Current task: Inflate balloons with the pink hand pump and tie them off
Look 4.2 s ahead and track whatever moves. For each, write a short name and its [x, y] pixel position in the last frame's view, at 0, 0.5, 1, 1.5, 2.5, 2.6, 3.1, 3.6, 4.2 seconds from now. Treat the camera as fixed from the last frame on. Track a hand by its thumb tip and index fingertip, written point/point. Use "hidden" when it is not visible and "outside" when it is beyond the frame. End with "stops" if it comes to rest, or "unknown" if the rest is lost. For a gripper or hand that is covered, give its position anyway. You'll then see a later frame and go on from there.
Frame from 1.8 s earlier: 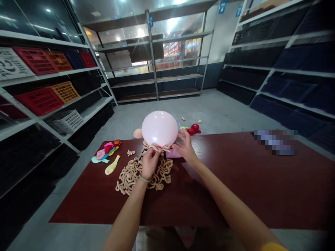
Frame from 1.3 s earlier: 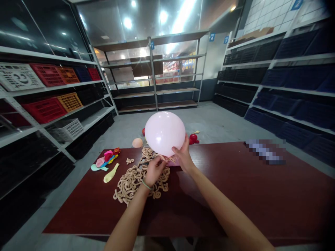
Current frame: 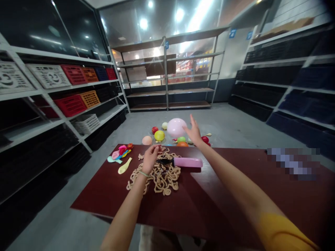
pale yellow balloon: [124, 167] [124, 167] [122, 165] [159, 151] [177, 155] [178, 154] [184, 157] [166, 150] [154, 148]
left hand: [159, 147]/[161, 146] [126, 161]/[126, 158] [124, 165]/[125, 164] [154, 150]/[155, 150] [176, 157]/[169, 148] [175, 156]/[167, 148] [182, 157]/[188, 163] [167, 150]/[168, 151] [159, 150]/[157, 149]
right hand: [183, 127]/[190, 115] [142, 158]/[136, 156] [132, 163]/[128, 162] [165, 151]/[162, 147] [184, 159]/[185, 155] [186, 158]/[188, 153] [186, 157]/[189, 153] [185, 156]/[185, 155] [189, 166]/[184, 156]

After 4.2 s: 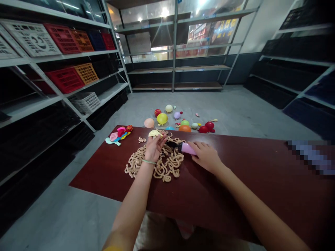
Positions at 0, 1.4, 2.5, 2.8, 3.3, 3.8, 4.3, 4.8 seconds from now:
pale yellow balloon: [154, 133] [157, 133] [147, 131] [132, 129] [132, 129] [138, 127] [143, 132] [131, 135]
left hand: [161, 135]/[159, 133] [162, 134]/[163, 133] [159, 137]/[162, 140] [147, 131]/[148, 134] [147, 133]/[148, 136] [148, 130]/[154, 133] [155, 131]/[160, 137] [144, 133]/[146, 138]
right hand: [194, 154]/[189, 143] [191, 158]/[186, 144] [190, 158]/[189, 146] [197, 153]/[198, 144] [198, 156]/[199, 150] [200, 155]/[200, 150] [195, 156]/[194, 148] [198, 157]/[196, 149]

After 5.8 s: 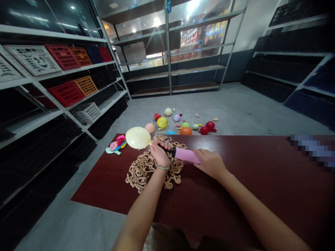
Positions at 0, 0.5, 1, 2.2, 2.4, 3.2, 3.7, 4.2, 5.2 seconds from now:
pale yellow balloon: [138, 137] [129, 142] [117, 148] [126, 143] [127, 143] [130, 149] [129, 140] [132, 136] [125, 140]
pink hand pump: [183, 154] [184, 154] [187, 152] [187, 149] [194, 148] [198, 149] [191, 150] [183, 152] [192, 149]
left hand: [155, 140]/[157, 144] [148, 142]/[149, 145] [140, 141]/[140, 145] unknown
right hand: [196, 160]/[194, 151] [195, 160]/[195, 151] [200, 157]/[198, 148] [202, 155]/[199, 145] [208, 150]/[206, 143] [212, 151]/[210, 144] [205, 154]/[202, 146] [195, 158]/[195, 151] [205, 154]/[204, 146]

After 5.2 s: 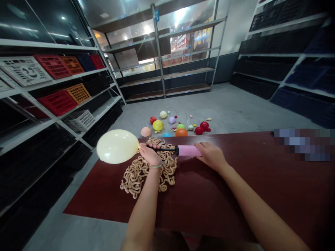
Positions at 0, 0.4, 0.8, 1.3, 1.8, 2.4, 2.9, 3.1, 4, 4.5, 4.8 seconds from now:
pale yellow balloon: [117, 146] [123, 144] [108, 146] [121, 143] [119, 145] [111, 150] [108, 148] [113, 149] [121, 139] [91, 150] [111, 126]
pink hand pump: [185, 151] [175, 154] [189, 150] [179, 153] [177, 154] [184, 152] [187, 149] [182, 152] [177, 154] [182, 148] [175, 156]
left hand: [144, 142]/[147, 146] [147, 141]/[152, 147] [139, 143]/[141, 147] [147, 141]/[152, 146] [146, 143]/[149, 148] [142, 143]/[145, 147] [142, 142]/[145, 147] [144, 143]/[147, 148] [150, 144]/[153, 147] [128, 140]/[131, 143] [136, 140]/[140, 145]
right hand: [198, 154]/[195, 146] [187, 160]/[186, 152] [201, 152]/[199, 145] [191, 157]/[189, 150] [188, 159]/[187, 152] [195, 155]/[194, 149] [199, 152]/[197, 145] [192, 156]/[192, 150] [187, 160]/[183, 147] [189, 157]/[186, 144] [185, 161]/[180, 148]

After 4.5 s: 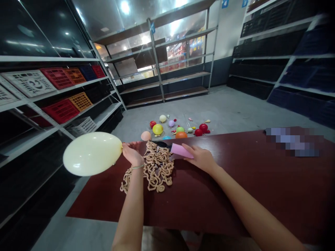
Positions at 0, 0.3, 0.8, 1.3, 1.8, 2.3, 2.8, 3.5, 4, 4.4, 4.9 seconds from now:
pale yellow balloon: [93, 153] [111, 130] [159, 125] [163, 127] [164, 126] [171, 124] [170, 120] [152, 132] [163, 123] [165, 128] [164, 134]
pink hand pump: [178, 149] [173, 158] [172, 161] stops
beige string piece: hidden hidden hidden hidden hidden hidden hidden [177, 149] [175, 147] [178, 138] [176, 124]
left hand: [127, 143]/[130, 146] [134, 143]/[138, 147] [155, 148]/[157, 155] [160, 151]/[161, 157] [164, 152]/[164, 157] [162, 150]/[163, 156] [158, 147]/[161, 153] [150, 146]/[153, 148] [150, 146]/[153, 148] [152, 146]/[155, 148] [156, 149]/[158, 150]
right hand: [185, 158]/[182, 145] [182, 162]/[177, 150] [181, 163]/[177, 152] [184, 156]/[180, 144] [161, 148]/[143, 148] [168, 143]/[157, 139] [168, 139]/[155, 139] [175, 145]/[174, 143] [177, 142]/[176, 143] [184, 131]/[184, 133] [167, 107]/[171, 109]

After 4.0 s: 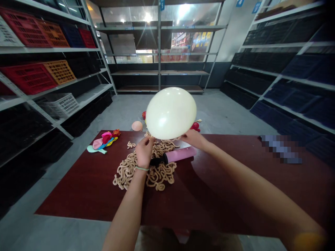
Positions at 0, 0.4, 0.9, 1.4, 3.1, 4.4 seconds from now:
pale yellow balloon: [171, 113] [172, 120] [170, 126] [175, 131] [157, 117] [194, 127]
beige string piece: [178, 141] [188, 133] [198, 115] [154, 126] [160, 138] [177, 138]
left hand: [152, 137]/[155, 140] [155, 138]/[157, 140] [160, 141]/[161, 142] [160, 141]/[160, 141] [152, 135]/[156, 140] [173, 139]/[174, 140]
right hand: [181, 136]/[179, 137] [198, 125]/[195, 128] [195, 93]/[194, 97] [158, 116]/[159, 119] [166, 138]/[166, 140] [186, 141]/[181, 135]

